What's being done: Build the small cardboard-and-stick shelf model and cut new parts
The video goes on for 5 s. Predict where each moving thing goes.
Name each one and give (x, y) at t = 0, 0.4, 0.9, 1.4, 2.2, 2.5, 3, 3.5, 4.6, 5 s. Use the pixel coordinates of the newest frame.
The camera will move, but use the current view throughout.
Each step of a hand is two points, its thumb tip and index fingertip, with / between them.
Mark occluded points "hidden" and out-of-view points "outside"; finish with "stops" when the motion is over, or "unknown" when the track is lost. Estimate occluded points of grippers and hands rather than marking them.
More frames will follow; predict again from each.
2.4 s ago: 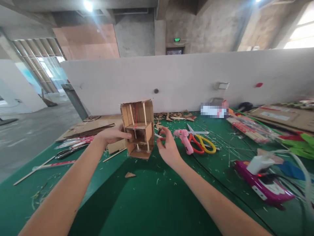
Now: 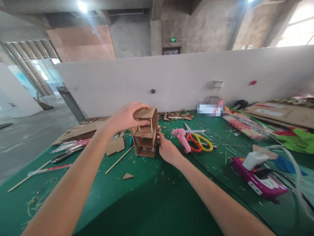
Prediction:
left hand: (151, 123)/(151, 110) (149, 120)/(151, 110) (151, 120)/(151, 109) (144, 126)/(142, 103) (141, 128)/(141, 108) (137, 123)/(140, 109) (138, 123)/(141, 109) (140, 126)/(141, 108) (141, 122)/(142, 108) (137, 114)/(138, 106)
right hand: (162, 145)/(157, 134) (162, 144)/(157, 133) (153, 147)/(156, 129) (155, 143)/(155, 132) (157, 134)/(157, 124) (157, 140)/(157, 128) (156, 141)/(157, 129) (157, 135)/(157, 124) (158, 130)/(158, 118) (155, 133)/(155, 125)

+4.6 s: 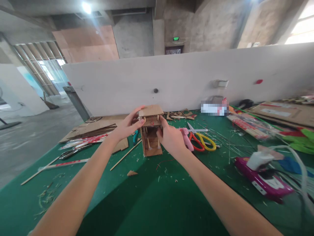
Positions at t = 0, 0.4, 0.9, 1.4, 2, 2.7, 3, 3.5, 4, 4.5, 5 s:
cardboard-and-stick shelf model: (151, 130) (149, 131) (147, 131) (145, 136) (145, 139) (144, 139) (143, 138) (136, 139) (135, 136) (138, 135) (138, 136)
left hand: (144, 121)/(145, 107) (141, 113)/(141, 106) (138, 113)/(139, 105) unknown
right hand: (161, 129)/(161, 117) (158, 132)/(158, 124) (154, 138)/(156, 129) (154, 131)/(153, 127) (152, 127)/(148, 118) (151, 128)/(146, 114) (147, 125)/(147, 114) (136, 132)/(138, 114) (148, 121)/(139, 116) (150, 115)/(139, 110) (151, 115)/(138, 110)

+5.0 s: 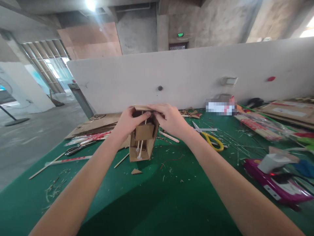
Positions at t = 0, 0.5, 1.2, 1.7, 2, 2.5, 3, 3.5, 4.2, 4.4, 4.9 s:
thin red string: hidden hidden hidden hidden hidden hidden (147, 111) (148, 111) (150, 109) (151, 108) (152, 106)
left hand: (150, 113)/(149, 111) (148, 112)/(147, 111) (152, 124)/(150, 113) (149, 129)/(150, 116) (147, 135)/(149, 124) (130, 127)/(135, 112) (145, 129)/(147, 106) (147, 132)/(152, 110) (150, 135)/(154, 112) (151, 136)/(155, 113) (152, 136)/(156, 115)
right hand: (157, 112)/(143, 107) (157, 113)/(144, 107) (157, 110)/(150, 106) (163, 107)/(160, 111) (161, 108)/(156, 104) (156, 111)/(152, 116) (155, 107)/(152, 112) (156, 103)/(152, 108) (160, 96)/(154, 103) (159, 95)/(155, 102) (161, 91)/(157, 99)

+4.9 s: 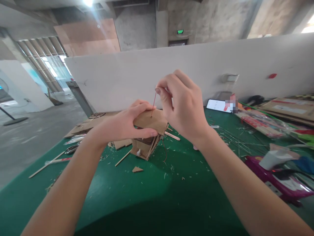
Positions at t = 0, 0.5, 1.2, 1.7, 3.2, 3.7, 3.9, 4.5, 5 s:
cardboard-and-stick shelf model: (147, 133) (146, 133) (149, 133) (147, 136) (151, 134) (152, 132) (149, 131) (123, 106) (135, 106)
thin red string: (154, 103) (151, 107) (158, 102) (159, 99) hidden hidden hidden hidden hidden
left hand: (154, 134)/(157, 112) (154, 127)/(154, 111) (149, 122)/(155, 113) (151, 114)/(153, 112) (145, 110)/(145, 111) (148, 137)/(146, 106) (148, 142)/(142, 117) (124, 114)/(115, 99) (135, 117)/(125, 98)
right hand: (163, 87)/(159, 96) (160, 99)/(156, 104) (167, 87)/(162, 94) (169, 93)/(165, 93) (160, 144)/(160, 135) (158, 140)/(163, 133) (157, 140)/(160, 135) (136, 169)/(131, 156) (158, 140)/(155, 140)

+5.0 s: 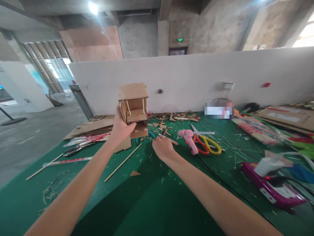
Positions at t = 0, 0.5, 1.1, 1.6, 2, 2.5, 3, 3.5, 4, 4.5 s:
cardboard-and-stick shelf model: (134, 111) (143, 121) (156, 129) stops
thin red string: hidden (157, 154) (155, 131) (153, 130) (151, 130) (152, 130) (151, 130) hidden hidden hidden
left hand: (134, 121)/(125, 103) (140, 130)/(135, 111) (147, 138)/(146, 120) (148, 139)/(147, 117) (148, 139)/(146, 117) (148, 138)/(145, 117) (148, 138)/(146, 117) (149, 138)/(149, 119) (147, 138)/(146, 118) (146, 139)/(146, 118)
right hand: (156, 144)/(153, 144) (171, 152)/(164, 150) (161, 127)/(157, 130) (158, 126)/(156, 128) (156, 126)/(155, 129) (157, 127)/(155, 129) (155, 127)/(155, 130) (151, 126)/(153, 130) stops

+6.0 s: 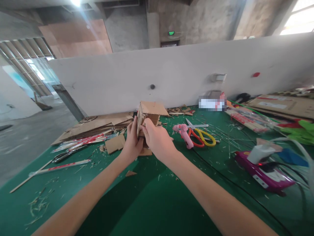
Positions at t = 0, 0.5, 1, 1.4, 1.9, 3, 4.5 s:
right hand: (142, 128)/(143, 131) (144, 126)/(145, 130) (142, 128)/(141, 131) (148, 127)/(146, 127) (148, 127)/(147, 128) (145, 126)/(146, 130) (148, 126)/(150, 133)

